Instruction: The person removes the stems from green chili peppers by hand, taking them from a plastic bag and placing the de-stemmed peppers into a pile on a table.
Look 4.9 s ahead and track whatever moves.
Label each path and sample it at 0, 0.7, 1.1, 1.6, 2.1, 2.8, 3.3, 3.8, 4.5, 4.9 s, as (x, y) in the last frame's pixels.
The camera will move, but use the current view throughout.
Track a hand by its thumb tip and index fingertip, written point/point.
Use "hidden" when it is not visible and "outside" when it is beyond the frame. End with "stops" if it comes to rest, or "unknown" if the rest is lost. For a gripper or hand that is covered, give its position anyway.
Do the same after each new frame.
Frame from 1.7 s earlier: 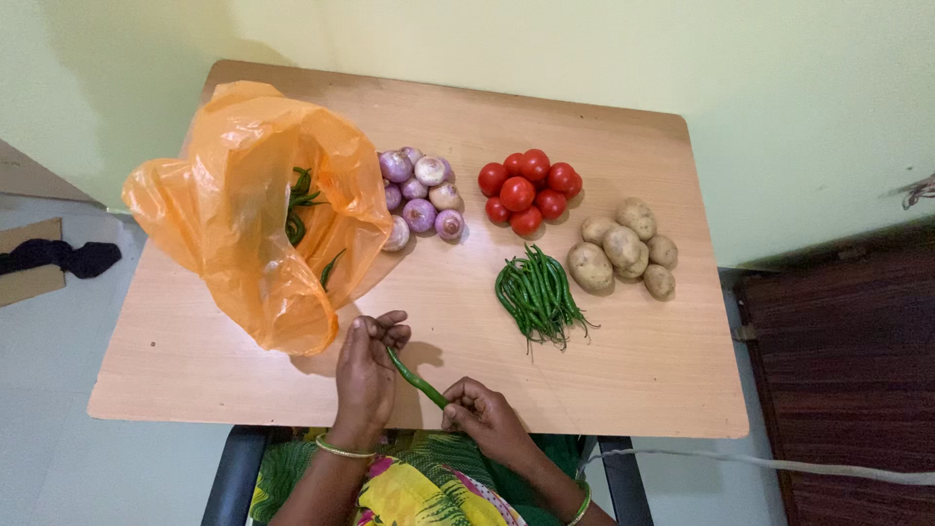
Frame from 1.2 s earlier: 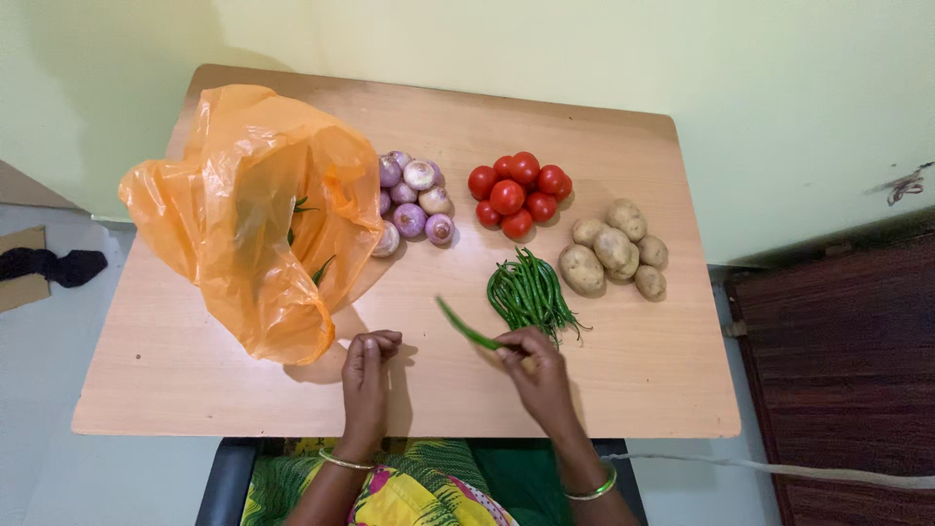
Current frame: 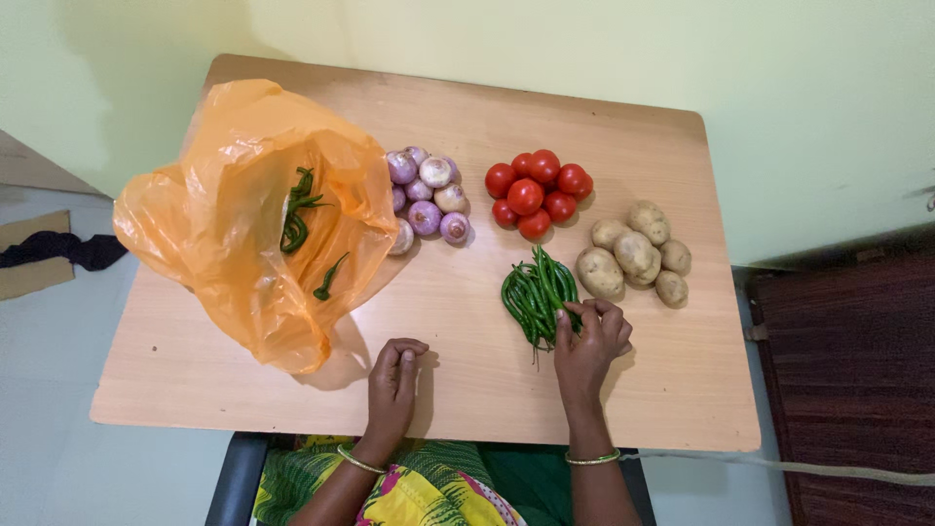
green chili pepper: hidden hidden hidden hidden hidden (266, 251) (261, 242) (263, 249) (381, 310) (430, 360)
orange plastic bag: (266, 222) (266, 222) (266, 222) (266, 222) (266, 222) (252, 218) (230, 215) (198, 267) stops
left hand: (410, 351)/(422, 352) (414, 353)/(423, 352) (414, 353)/(423, 352) (416, 350)/(425, 350) (397, 322)/(388, 297) (279, 285)/(257, 270) (270, 271)/(250, 258) (258, 268)/(249, 268) (358, 326)/(360, 319) (422, 368)/(418, 367)
right hand: (559, 316)/(566, 308) (552, 317)/(560, 310) (550, 319)/(559, 309) (529, 338)/(530, 326) (451, 404)/(446, 389) (444, 404)/(441, 392) (446, 402)/(442, 392) (447, 400)/(443, 391) (457, 382)/(457, 368) (463, 372)/(465, 359)

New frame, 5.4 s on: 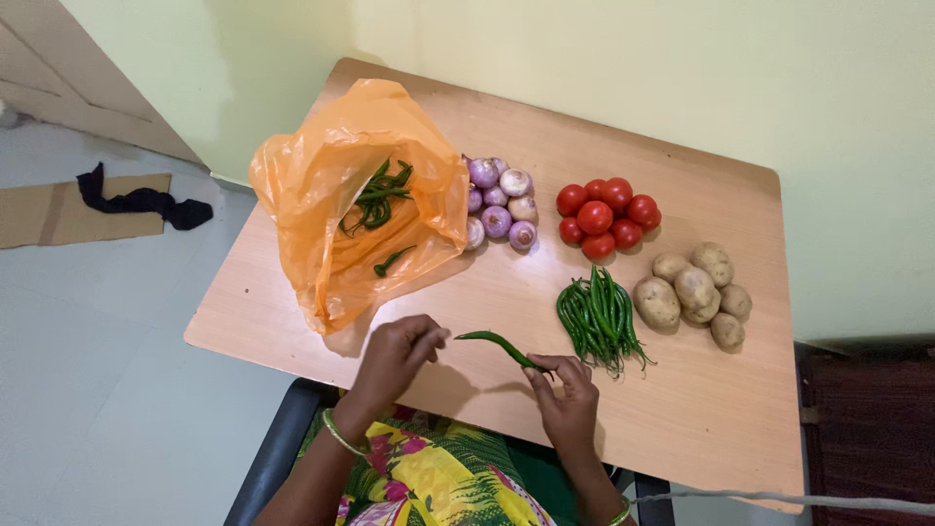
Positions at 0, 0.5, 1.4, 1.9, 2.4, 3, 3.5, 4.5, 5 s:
green chili pepper: (500, 340) (493, 333) (475, 338) (465, 361) (448, 383) (455, 383) (457, 379) (459, 374) (462, 373)
orange plastic bag: (362, 203) (362, 203) (362, 203) (362, 203) (362, 203) (362, 203) (355, 179) (356, 169) (356, 168)
left hand: (446, 334)/(439, 345) (505, 377)/(519, 356) (482, 349)/(507, 350) (457, 328)/(475, 347) (422, 295)/(435, 312) (394, 278)/(394, 253) (349, 243)/(307, 219) (307, 212)/(304, 208) (340, 207)/(301, 206)
right hand: (528, 371)/(531, 359) (515, 371)/(509, 367) (492, 385)/(487, 378) (486, 400)/(484, 403) (481, 418)/(471, 425) (489, 414)/(481, 420) (488, 412)/(480, 419) stops

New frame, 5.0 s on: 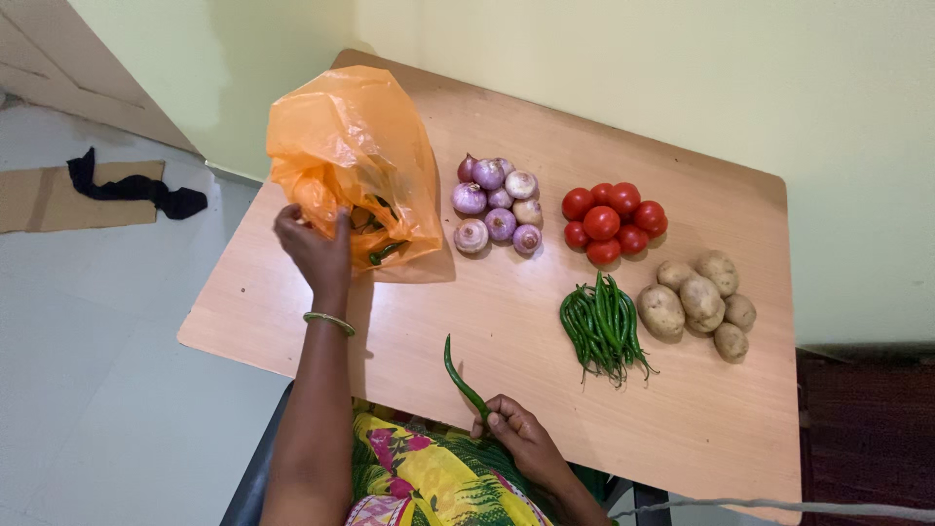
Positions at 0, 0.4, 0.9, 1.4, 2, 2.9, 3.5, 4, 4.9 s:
green chili pepper: (460, 381) (461, 381) (460, 381) (480, 361) (478, 367) (441, 439) (496, 447) (500, 466) (483, 478)
orange plastic bag: (355, 169) (355, 169) (375, 175) (363, 181) stops
left hand: (337, 208)/(295, 206) (378, 212)/(354, 201) (445, 228)/(441, 197) (422, 292)/(428, 279) (494, 395)/(507, 396) (402, 403)/(425, 425) (459, 467)/(487, 471) (502, 493)/(520, 486) (473, 415)/(488, 433)
right hand: (490, 415)/(480, 423) (490, 414)/(480, 422) (491, 415)/(480, 423) (502, 398)/(489, 407) (497, 404)/(482, 382) (467, 462)/(452, 461) (501, 488)/(481, 485) (493, 495)/(486, 462) (508, 496)/(488, 513)

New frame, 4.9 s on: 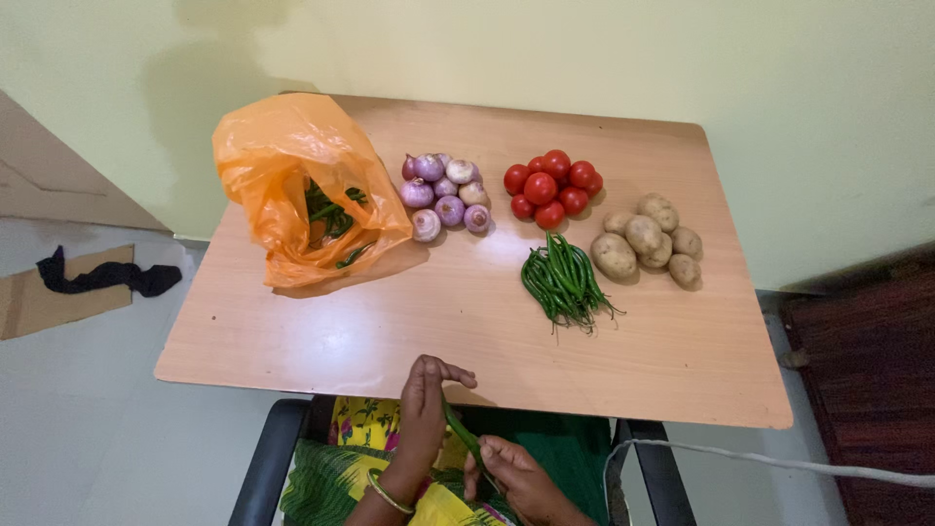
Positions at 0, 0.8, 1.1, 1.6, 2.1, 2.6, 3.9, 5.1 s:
green chili pepper: (456, 425) (503, 382) (499, 379) (492, 380) (469, 392) (460, 407) (468, 416) (484, 414)
left hand: (432, 362)/(451, 379) (517, 418)/(532, 406) (521, 417)/(537, 405) (516, 417)/(530, 409) (488, 411)/(504, 418) (459, 396)/(481, 413) (381, 324)/(393, 314) (452, 350)/(467, 369)
right hand: (486, 443)/(471, 464) (535, 415)/(509, 412) (533, 415)/(509, 411) (528, 411)/(503, 408) (511, 417)/(498, 437) (496, 435)/(485, 457) (510, 437)/(497, 471) (505, 447)/(495, 443)

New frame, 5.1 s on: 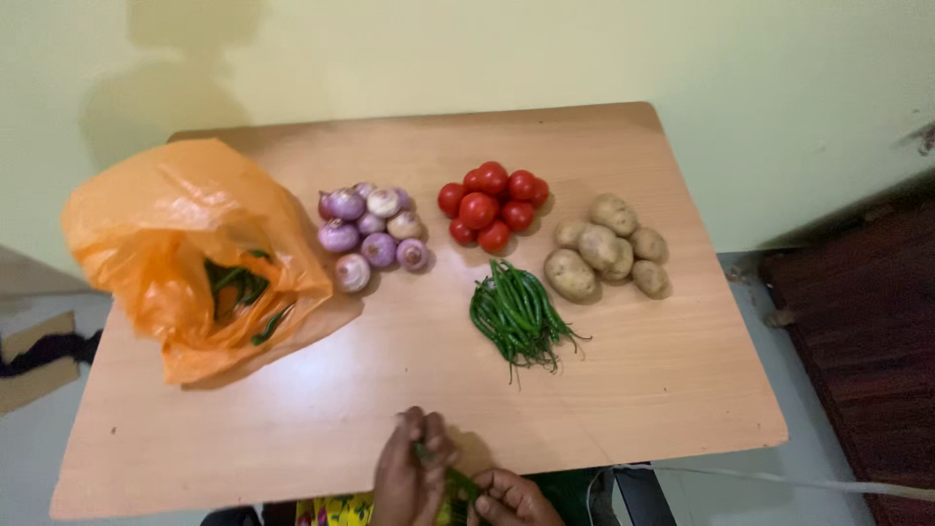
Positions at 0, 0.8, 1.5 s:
green chili pepper: (450, 473) (536, 304) (526, 303)
left hand: (400, 413)/(418, 433) (383, 377)/(381, 364) (381, 378)/(386, 372)
right hand: (482, 500)/(472, 494) (548, 341)/(554, 328) (545, 324)/(548, 311)

